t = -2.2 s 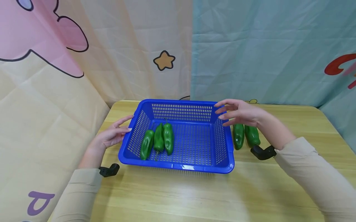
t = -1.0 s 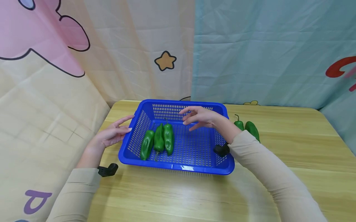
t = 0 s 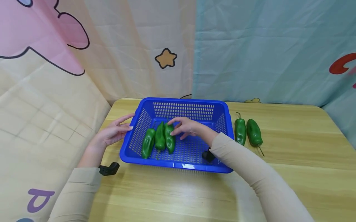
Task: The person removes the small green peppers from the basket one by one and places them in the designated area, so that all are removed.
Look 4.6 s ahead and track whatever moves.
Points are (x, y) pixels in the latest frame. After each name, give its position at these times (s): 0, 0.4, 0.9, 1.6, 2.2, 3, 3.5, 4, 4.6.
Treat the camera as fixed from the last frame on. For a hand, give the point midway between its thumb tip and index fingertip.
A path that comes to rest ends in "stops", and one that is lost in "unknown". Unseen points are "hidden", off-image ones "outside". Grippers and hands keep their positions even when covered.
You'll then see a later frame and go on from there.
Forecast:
small green pepper: (170, 137) (170, 138) (170, 139) (170, 138) (171, 137) (167, 133) (169, 129) (175, 125) (183, 122)
right hand: (168, 130) (166, 132) (164, 134) (165, 134) (166, 133) (163, 127) (165, 122) (172, 118) (180, 115)

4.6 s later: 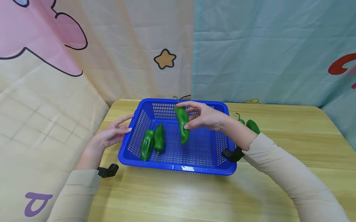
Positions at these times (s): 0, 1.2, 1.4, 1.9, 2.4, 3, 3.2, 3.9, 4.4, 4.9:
small green pepper: (183, 124) (214, 119) (219, 118) (231, 117) (242, 113) (257, 113) (260, 114) (266, 119) (270, 122) (274, 127)
right hand: (180, 116) (212, 112) (217, 111) (230, 109) (242, 106) (258, 107) (261, 108) (269, 114) (272, 117) (276, 123)

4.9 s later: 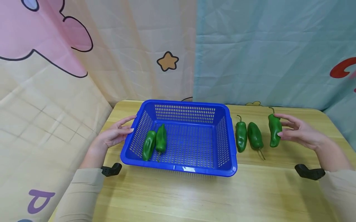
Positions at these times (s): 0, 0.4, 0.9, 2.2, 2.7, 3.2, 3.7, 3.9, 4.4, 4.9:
small green pepper: (275, 129) (272, 135) (270, 140) (266, 138) (264, 138) stops
right hand: (277, 125) (275, 131) (274, 135) (268, 135) (265, 134) (265, 134) (268, 131) (271, 129) (273, 118) (262, 114)

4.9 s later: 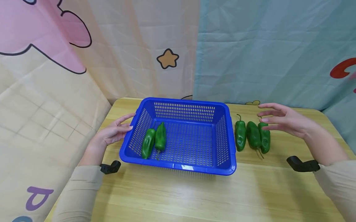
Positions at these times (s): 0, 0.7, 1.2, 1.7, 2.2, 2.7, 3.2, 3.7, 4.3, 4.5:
right hand: (262, 113) (242, 116) (222, 118) (206, 121) (194, 119) (181, 121) (168, 127) (163, 128) (158, 131) (155, 131)

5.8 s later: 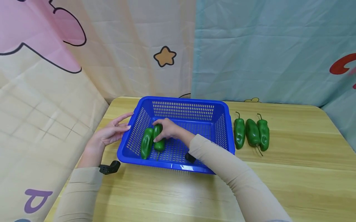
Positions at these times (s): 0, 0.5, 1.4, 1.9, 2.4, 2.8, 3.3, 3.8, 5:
small green pepper: (159, 138) (159, 137) (159, 135) (157, 132) (160, 130) (167, 127) (180, 123) (197, 117) (245, 120)
right hand: (152, 134) (153, 132) (154, 130) (152, 126) (155, 123) (163, 117) (177, 112) (195, 105) (246, 108)

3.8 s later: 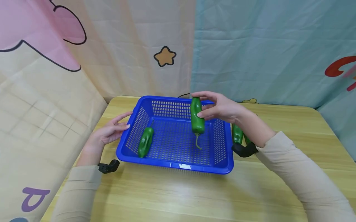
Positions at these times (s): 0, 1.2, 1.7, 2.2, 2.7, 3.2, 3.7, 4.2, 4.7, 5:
small green pepper: (197, 116) (244, 120) (253, 122) (265, 127) (269, 133) (274, 136) (275, 140) (275, 140) (273, 137) (273, 135)
right hand: (194, 105) (244, 108) (254, 112) (267, 118) (272, 123) (277, 128) (278, 132) (277, 132) (273, 128) (273, 127)

